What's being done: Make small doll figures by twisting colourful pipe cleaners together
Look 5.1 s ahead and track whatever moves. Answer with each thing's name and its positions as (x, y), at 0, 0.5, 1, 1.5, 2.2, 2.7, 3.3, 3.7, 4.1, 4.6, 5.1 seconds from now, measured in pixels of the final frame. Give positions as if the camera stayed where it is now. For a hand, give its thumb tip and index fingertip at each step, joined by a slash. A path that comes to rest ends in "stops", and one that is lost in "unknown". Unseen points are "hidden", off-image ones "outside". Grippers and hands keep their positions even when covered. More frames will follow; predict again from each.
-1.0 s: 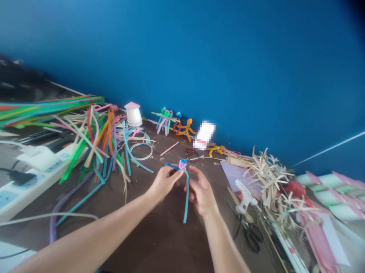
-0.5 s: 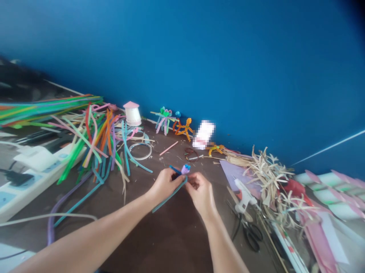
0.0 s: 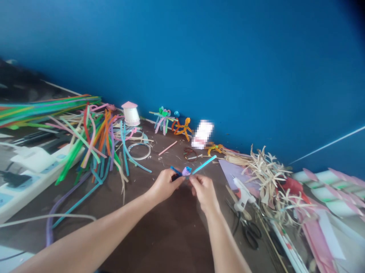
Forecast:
blue and purple pipe cleaner doll: (184, 175) (181, 173) (180, 173) (178, 169) (181, 175) (178, 171) (181, 176) (179, 171) stops
left hand: (185, 177)/(183, 183) (186, 174)/(182, 180) (185, 175)/(182, 181) (183, 170)/(180, 175) (186, 177)/(179, 185) (182, 172)/(177, 180) (186, 179)/(180, 184) (185, 172)/(181, 179) (185, 175)/(181, 181) (187, 175)/(180, 185) (185, 174)/(177, 184)
right hand: (190, 176)/(189, 186) (193, 174)/(192, 185) (190, 178)/(188, 173) (185, 181)/(181, 182) (190, 176)/(189, 181) (182, 183)/(183, 194) (192, 181)/(193, 190) (181, 184)/(180, 194) (190, 181)/(188, 191) stops

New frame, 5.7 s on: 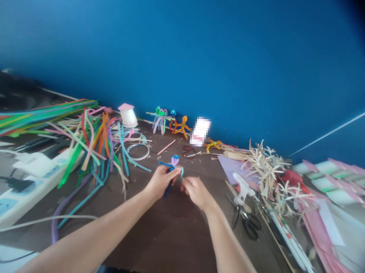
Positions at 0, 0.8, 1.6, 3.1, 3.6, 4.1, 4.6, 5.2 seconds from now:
blue and purple pipe cleaner doll: (174, 167) (173, 167) (175, 170) (180, 176) (175, 170) (175, 169) (175, 171) (174, 167)
left hand: (182, 168)/(180, 175) (182, 168)/(182, 172) (184, 170)/(184, 174) (189, 178)/(187, 180) (184, 171)/(179, 177) (184, 170)/(180, 176) (185, 173)/(182, 176) (181, 169)/(175, 181)
right hand: (182, 178)/(182, 191) (187, 173)/(186, 174) (189, 170)/(186, 180) (189, 173)/(192, 183) (189, 176)/(185, 170) (190, 173)/(186, 173) (182, 176)/(184, 185) (181, 178)/(178, 179)

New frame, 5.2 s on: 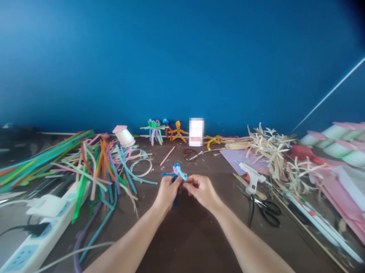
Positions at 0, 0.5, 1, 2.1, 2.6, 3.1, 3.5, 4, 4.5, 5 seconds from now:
left hand: (184, 174)/(182, 187) (189, 178)/(187, 189) (186, 175)/(185, 182) (186, 175)/(184, 175) (187, 177)/(186, 184) (189, 180)/(188, 188) (187, 176)/(187, 177) (190, 181)/(189, 188) (187, 176)/(185, 179) (191, 183)/(188, 189)
right hand: (185, 183)/(183, 185) (192, 175)/(193, 179) (198, 176)/(192, 171) (187, 188)/(182, 192) (191, 180)/(189, 187) (193, 177)/(196, 183) (188, 184)/(189, 192) (195, 176)/(198, 185) (189, 183)/(193, 194) (193, 181)/(195, 190)

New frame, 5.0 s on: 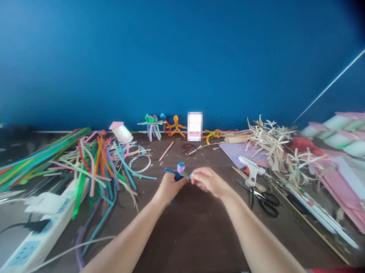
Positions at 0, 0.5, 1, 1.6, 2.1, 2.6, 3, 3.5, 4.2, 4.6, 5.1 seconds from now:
blue and purple pipe cleaner doll: (179, 174) (177, 174) (172, 172) (173, 172) (176, 172) (179, 174) (180, 172) (180, 171) (176, 170) stops
left hand: (189, 177)/(187, 183) (189, 176)/(188, 180) (185, 171)/(183, 172) (182, 169)/(183, 171) (176, 163)/(184, 172) (173, 162)/(186, 177) (178, 164)/(185, 174) (179, 168)/(182, 173) (182, 167)/(181, 172) (184, 169)/(184, 171) (185, 171)/(184, 175)
right hand: (191, 175)/(194, 184) (193, 169)/(197, 178) (186, 179)/(191, 189) (186, 179)/(188, 185) (192, 170)/(193, 156) (190, 172)/(188, 174) (192, 170)/(191, 175) (194, 171)/(191, 171) (196, 168)/(194, 167) (191, 173)/(189, 174) (193, 171)/(191, 175)

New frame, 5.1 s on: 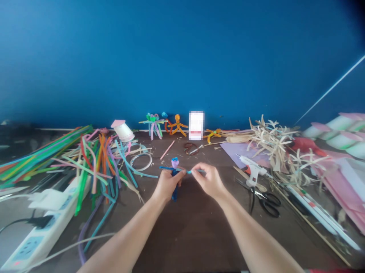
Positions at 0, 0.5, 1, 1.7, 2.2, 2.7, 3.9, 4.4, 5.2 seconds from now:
blue and purple pipe cleaner doll: (175, 170) (174, 170) (176, 170) (175, 171) (180, 173) (183, 175) (182, 175) (175, 171) (181, 174)
left hand: (186, 170)/(186, 174) (186, 169)/(185, 172) (187, 170)/(186, 175) (187, 171)/(186, 173) (191, 176)/(190, 181) (190, 174)/(190, 182) (191, 177)/(189, 183) (185, 168)/(183, 173) (190, 175)/(189, 180)
right hand: (194, 170)/(192, 174) (189, 177)/(190, 185) (194, 169)/(194, 176) (189, 179)/(190, 188) (192, 170)/(195, 179) (192, 172)/(195, 180) (193, 172)/(198, 182) (187, 172)/(188, 183) (190, 171)/(192, 182)

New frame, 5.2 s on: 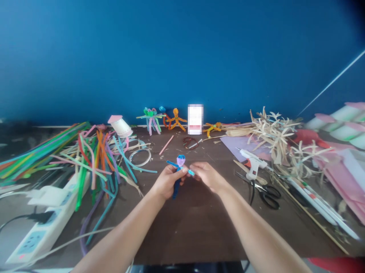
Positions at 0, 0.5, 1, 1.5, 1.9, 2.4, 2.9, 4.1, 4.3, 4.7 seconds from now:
left hand: (189, 169)/(188, 174) (183, 164)/(183, 168) (191, 174)/(190, 178) (189, 167)/(187, 169) (186, 164)/(185, 167) (182, 163)/(184, 167) (184, 163)/(183, 164) (187, 165)/(185, 169) (184, 163)/(183, 168) (183, 164)/(184, 169)
right hand: (189, 165)/(191, 176) (185, 169)/(187, 181) (192, 170)/(194, 180) (192, 171)/(197, 176) (190, 167)/(192, 173) (190, 166)/(187, 166) (190, 164)/(189, 167) (190, 169)/(187, 168) (192, 169)/(186, 164) (192, 168)/(187, 167)

